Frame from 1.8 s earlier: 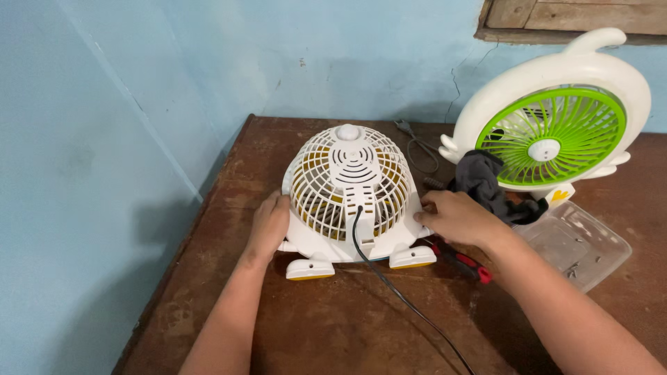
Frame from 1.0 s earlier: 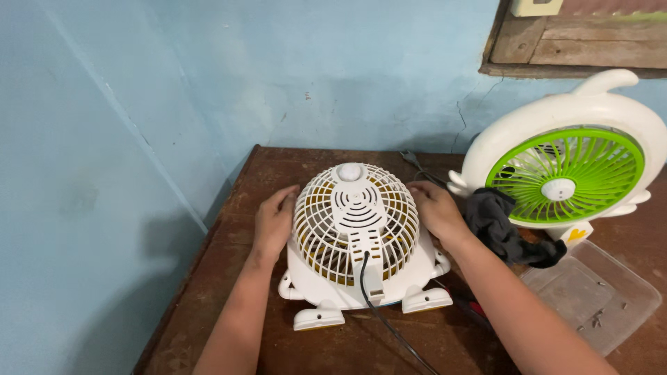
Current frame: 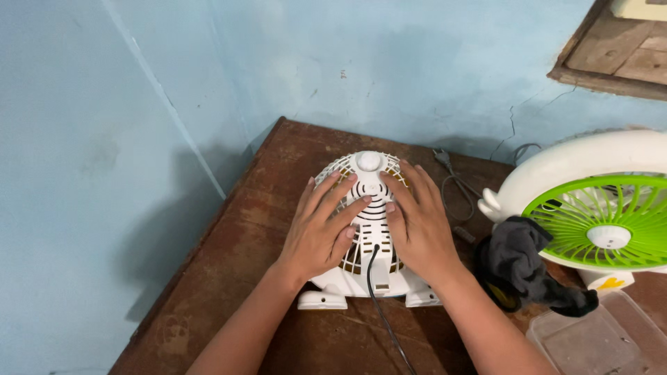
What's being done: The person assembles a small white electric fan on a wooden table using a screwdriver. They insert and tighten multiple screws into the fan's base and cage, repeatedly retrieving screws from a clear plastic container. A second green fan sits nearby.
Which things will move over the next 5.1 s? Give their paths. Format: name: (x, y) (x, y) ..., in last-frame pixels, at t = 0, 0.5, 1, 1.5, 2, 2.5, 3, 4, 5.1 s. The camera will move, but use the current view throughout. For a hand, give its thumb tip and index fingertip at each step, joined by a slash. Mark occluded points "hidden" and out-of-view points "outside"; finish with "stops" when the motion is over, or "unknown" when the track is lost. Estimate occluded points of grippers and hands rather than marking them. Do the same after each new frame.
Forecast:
small white fan: (370, 224) (368, 247) (354, 217) (333, 184) (340, 200) (355, 215) (351, 208) (364, 228) (626, 334)
red and black screwdriver: (490, 373) (490, 373) (490, 373) (490, 373) (490, 373) (490, 373) (490, 373) (490, 373) (494, 329)
left hand: (353, 221)/(368, 197) (331, 293)/(331, 281) (308, 281)/(323, 261) (298, 275)/(309, 256) (312, 268)/(315, 245) (318, 258)/(326, 246) (318, 254)/(326, 246) (322, 280)/(330, 265) (515, 341)/(491, 334)
right hand: (391, 204)/(384, 175) (422, 285)/(423, 256) (412, 288)/(408, 277) (402, 287)/(398, 258) (408, 282)/(405, 252) (387, 265)/(384, 241) (386, 261)/(383, 242) (386, 283)/(389, 263) outside

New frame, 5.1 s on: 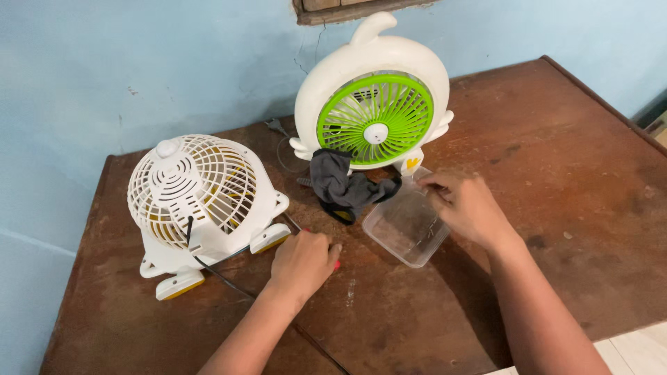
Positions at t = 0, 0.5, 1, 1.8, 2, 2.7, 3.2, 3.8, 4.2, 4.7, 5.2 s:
red and black screwdriver: (318, 248) (292, 241) (272, 242) (341, 214) (342, 213) (332, 211) (338, 227) (339, 226) (338, 229) stops
left hand: (340, 246)/(328, 252) (298, 259)/(288, 251) (268, 258)/(248, 267) (347, 228)/(344, 207) (351, 229)/(343, 204) (330, 224)/(330, 198) (343, 229)/(340, 215) (341, 230)/(343, 214) (340, 231)/(344, 213) (340, 232)/(345, 214) (342, 237)/(349, 217)
right hand: (432, 194)/(420, 180) (414, 196)/(408, 189) (409, 198)/(414, 202) (393, 206)/(382, 195) (372, 222)/(367, 210) (367, 222)/(362, 218) (379, 205)/(375, 200) (394, 198)/(392, 190) (393, 201)/(391, 195) (389, 202)/(386, 195) (393, 209)/(387, 199)

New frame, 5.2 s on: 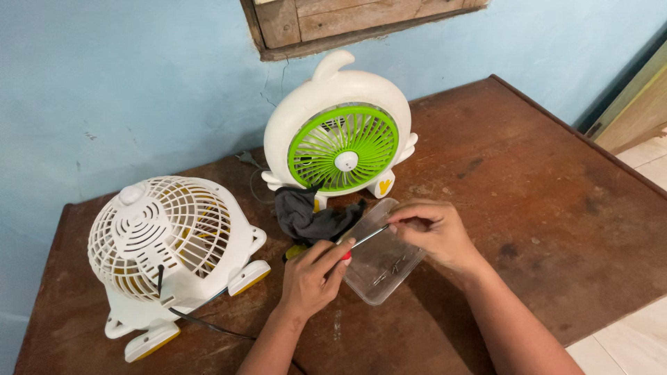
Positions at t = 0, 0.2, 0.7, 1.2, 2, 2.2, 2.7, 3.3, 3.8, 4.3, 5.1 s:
red and black screwdriver: (345, 254) (346, 255) (309, 246) (255, 259) (187, 317) (203, 334) (216, 337) (216, 325) (198, 320) (180, 283) (197, 249)
small metal screw: (388, 225) hidden hidden hidden hidden hidden (272, 286) (280, 276) (256, 275) hidden hidden
left hand: (346, 259)/(352, 239) (348, 260)/(352, 241) (309, 259)/(301, 239) (250, 274)/(239, 254) (185, 342)/(163, 336) (198, 360)/(186, 340) (209, 361)/(203, 340) (212, 344)/(207, 328) (194, 335)/(166, 323) (167, 294)/(141, 265) (197, 254)/(176, 224)
right hand: (396, 229)/(389, 219) (381, 236)/(376, 222) (378, 225)/(381, 187) (268, 266)/(259, 247) (285, 330)/(281, 325) (276, 308)/(273, 300) (283, 283)/(280, 276) (289, 276)/(287, 269) (274, 267)/(264, 254) (203, 287)/(196, 277) (222, 267)/(221, 258)

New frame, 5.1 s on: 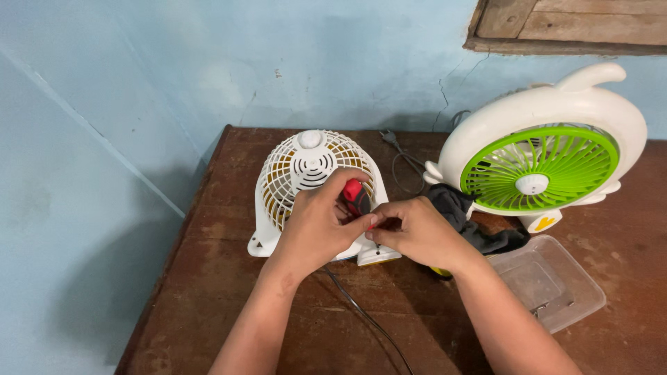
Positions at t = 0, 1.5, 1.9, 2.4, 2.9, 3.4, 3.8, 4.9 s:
small white fan: (318, 193) (318, 193) (319, 201) (319, 204) (318, 206) (318, 207) (318, 206) (319, 216)
red and black screwdriver: (364, 211) (383, 231) (382, 227) (379, 242) (375, 241) (372, 233) (377, 225) (374, 236)
left hand: (373, 218)/(363, 182) (363, 248)/(368, 217) (361, 242)/(359, 238) (371, 256)/(363, 241) (380, 255)/(363, 249) (383, 244)/(364, 221) (381, 246)/(366, 234) (390, 230)/(386, 216)
right hand: (373, 236)/(372, 227) (378, 228)/(379, 204) (362, 212)/(386, 214) (375, 227)/(375, 213) (361, 236)/(368, 223) (361, 234)/(371, 216) (364, 206)/(385, 210) (371, 245)/(379, 218)

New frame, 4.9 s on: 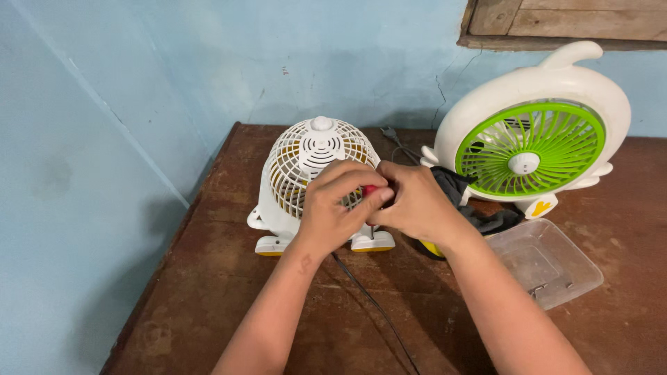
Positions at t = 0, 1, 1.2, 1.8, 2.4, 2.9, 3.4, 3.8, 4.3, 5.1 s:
right hand: (369, 213)/(377, 189) (362, 215)/(376, 212) (361, 214)/(366, 208) (371, 219)/(370, 209) (367, 218)/(366, 210) (364, 219)/(371, 212) (364, 216)/(376, 210) (366, 217)/(367, 197) (366, 213)/(380, 208) (364, 216)/(380, 214)

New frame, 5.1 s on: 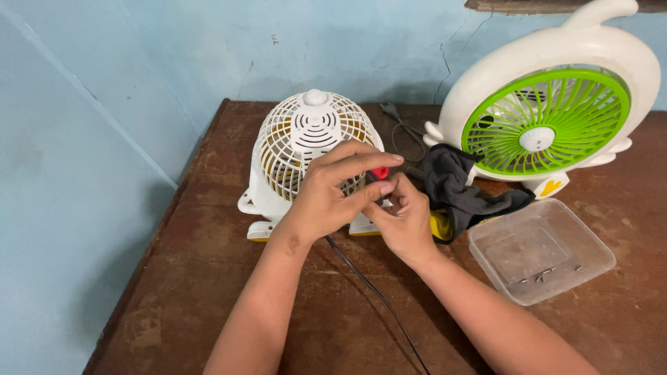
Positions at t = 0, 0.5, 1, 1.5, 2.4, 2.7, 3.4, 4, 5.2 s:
right hand: (364, 202)/(381, 199) (368, 201)/(366, 186) (366, 198)/(370, 192) (363, 202)/(361, 184) (373, 194)/(371, 191) (369, 198)/(371, 195) (370, 198)/(369, 191) (368, 201)/(384, 199) (369, 203)/(379, 198)

